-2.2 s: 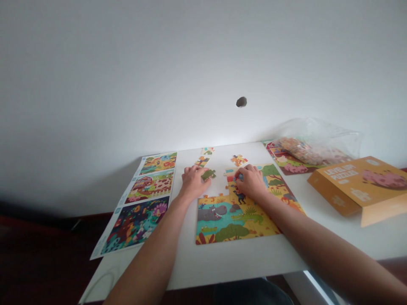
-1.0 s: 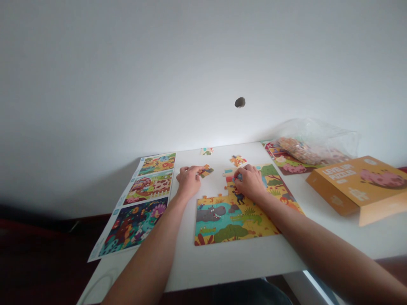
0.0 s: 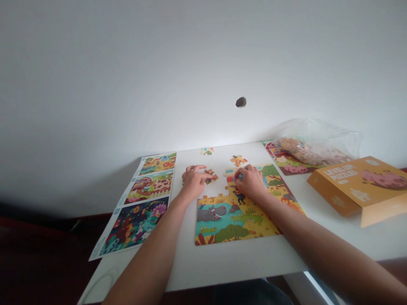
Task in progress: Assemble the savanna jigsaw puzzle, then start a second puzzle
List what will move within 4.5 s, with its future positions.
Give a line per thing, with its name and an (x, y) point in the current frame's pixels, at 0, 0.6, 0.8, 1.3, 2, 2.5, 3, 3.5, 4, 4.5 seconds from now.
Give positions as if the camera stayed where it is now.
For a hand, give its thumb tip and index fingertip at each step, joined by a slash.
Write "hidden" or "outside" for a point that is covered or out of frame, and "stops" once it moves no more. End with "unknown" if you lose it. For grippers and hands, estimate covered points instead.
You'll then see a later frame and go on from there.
yellow-orange giraffe puzzle piece: (238, 160) (238, 160) (238, 160) (232, 162) (226, 162) (221, 163) (214, 172) (213, 176) (213, 176) (217, 179)
left hand: (203, 177)/(212, 176) (209, 182)/(214, 172) (204, 180)/(212, 172) (211, 180)/(215, 171) (218, 185)/(219, 173) (218, 185)/(218, 170) (212, 179)/(212, 168) (212, 181)/(213, 170) (212, 181)/(212, 167) (216, 184)/(217, 168)
right hand: (240, 180)/(236, 177) (239, 179)/(236, 170) (234, 177)/(234, 167) (228, 183)/(227, 171) (226, 180)/(229, 166) (227, 178)/(223, 167) (226, 178)/(221, 166) (239, 168)/(232, 163) (224, 184)/(221, 168) (221, 187)/(218, 171)

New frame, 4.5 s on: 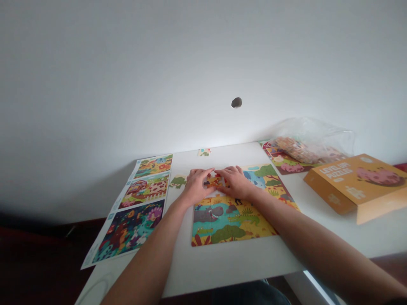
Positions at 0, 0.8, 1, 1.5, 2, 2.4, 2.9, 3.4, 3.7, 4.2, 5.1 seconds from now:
yellow-orange giraffe puzzle piece: (214, 180) (216, 182) (216, 183) (217, 186) stops
left hand: (213, 186)/(214, 169) (207, 177)/(209, 174) (208, 178)/(210, 175) (209, 182)/(211, 181) (211, 185)/(213, 183) (216, 193)/(221, 193) stops
right hand: (218, 188)/(215, 172) (222, 176)/(217, 169) (222, 177)/(218, 173) (221, 182)/(219, 180) (223, 183)/(220, 182) (225, 182)/(221, 181) (230, 178)/(223, 178) (230, 181)/(220, 182) (228, 181)/(220, 184) (226, 182)/(222, 184) (225, 181)/(221, 180)

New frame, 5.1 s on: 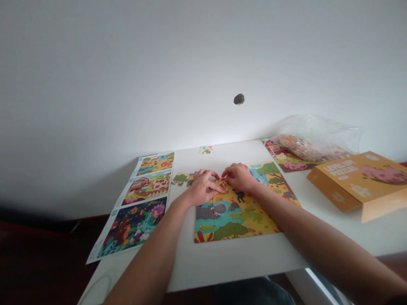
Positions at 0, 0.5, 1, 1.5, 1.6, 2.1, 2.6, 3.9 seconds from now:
orange puzzle piece with tree trunk: (191, 178) (191, 178) (191, 178) (191, 178) (197, 177) (200, 179) (201, 180) (204, 184)
left hand: (220, 190)/(225, 193) (218, 189)/(224, 191) (211, 186)/(218, 185) (191, 176)/(193, 170) (194, 175)/(195, 171) (204, 175)/(201, 174) (204, 177)/(201, 176) (209, 175)/(208, 177)

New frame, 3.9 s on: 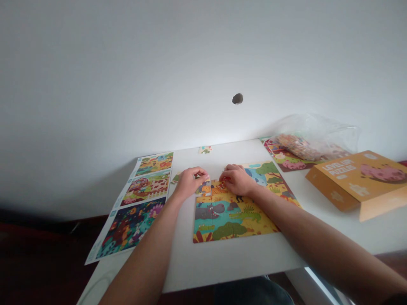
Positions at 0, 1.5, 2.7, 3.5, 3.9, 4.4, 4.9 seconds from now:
right hand: (227, 181)/(220, 182) (222, 198)/(208, 196) (222, 197)/(208, 195) (223, 197)/(208, 195) (222, 197)/(209, 196) (222, 197)/(209, 195) (216, 199)/(207, 189)

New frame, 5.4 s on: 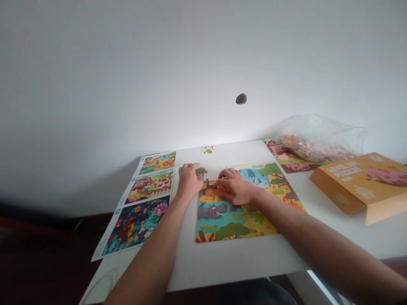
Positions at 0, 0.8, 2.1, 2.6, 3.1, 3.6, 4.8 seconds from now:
green treetop puzzle piece: (201, 172) (208, 170) (209, 173) (209, 175) stops
cream, teal and green puzzle piece: (208, 150) (208, 150) (208, 150) (208, 150) (208, 150) (208, 150) (229, 159)
left hand: (200, 175)/(198, 165) (204, 175)/(206, 166) (203, 176)/(210, 170) (202, 180)/(210, 173) (200, 179)/(209, 170) (201, 179)/(209, 176) (205, 180)/(212, 176)
right hand: (221, 196)/(214, 187) (236, 171)/(231, 169) (232, 174)/(227, 172) (231, 175)/(227, 174) (230, 176)/(225, 174) (231, 176)/(226, 173) (231, 161)/(231, 163)

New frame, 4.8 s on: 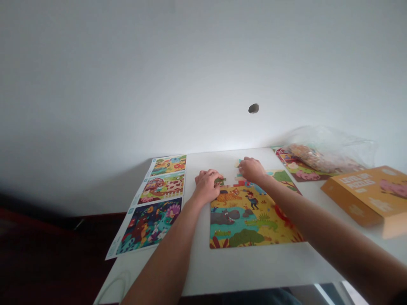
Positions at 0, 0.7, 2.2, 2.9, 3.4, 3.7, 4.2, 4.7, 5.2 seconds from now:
cream, teal and green puzzle piece: (240, 164) (248, 162) (230, 170) (230, 172) (231, 173) (231, 174) (231, 175) stops
left hand: (217, 184)/(223, 180) (220, 182)/(224, 179) (226, 178)/(225, 164) (225, 181)/(226, 164) (224, 182)/(226, 166) (223, 183)/(227, 167) (221, 183)/(227, 169) (223, 184)/(227, 169) (224, 184)/(228, 175)
right hand: (241, 167)/(240, 169) (252, 166)/(251, 159) (238, 180)/(232, 163) (238, 180)/(233, 165) (239, 181)/(232, 166) (240, 181)/(233, 168) (241, 182)/(233, 169) (239, 182)/(233, 169) (238, 182)/(233, 176)

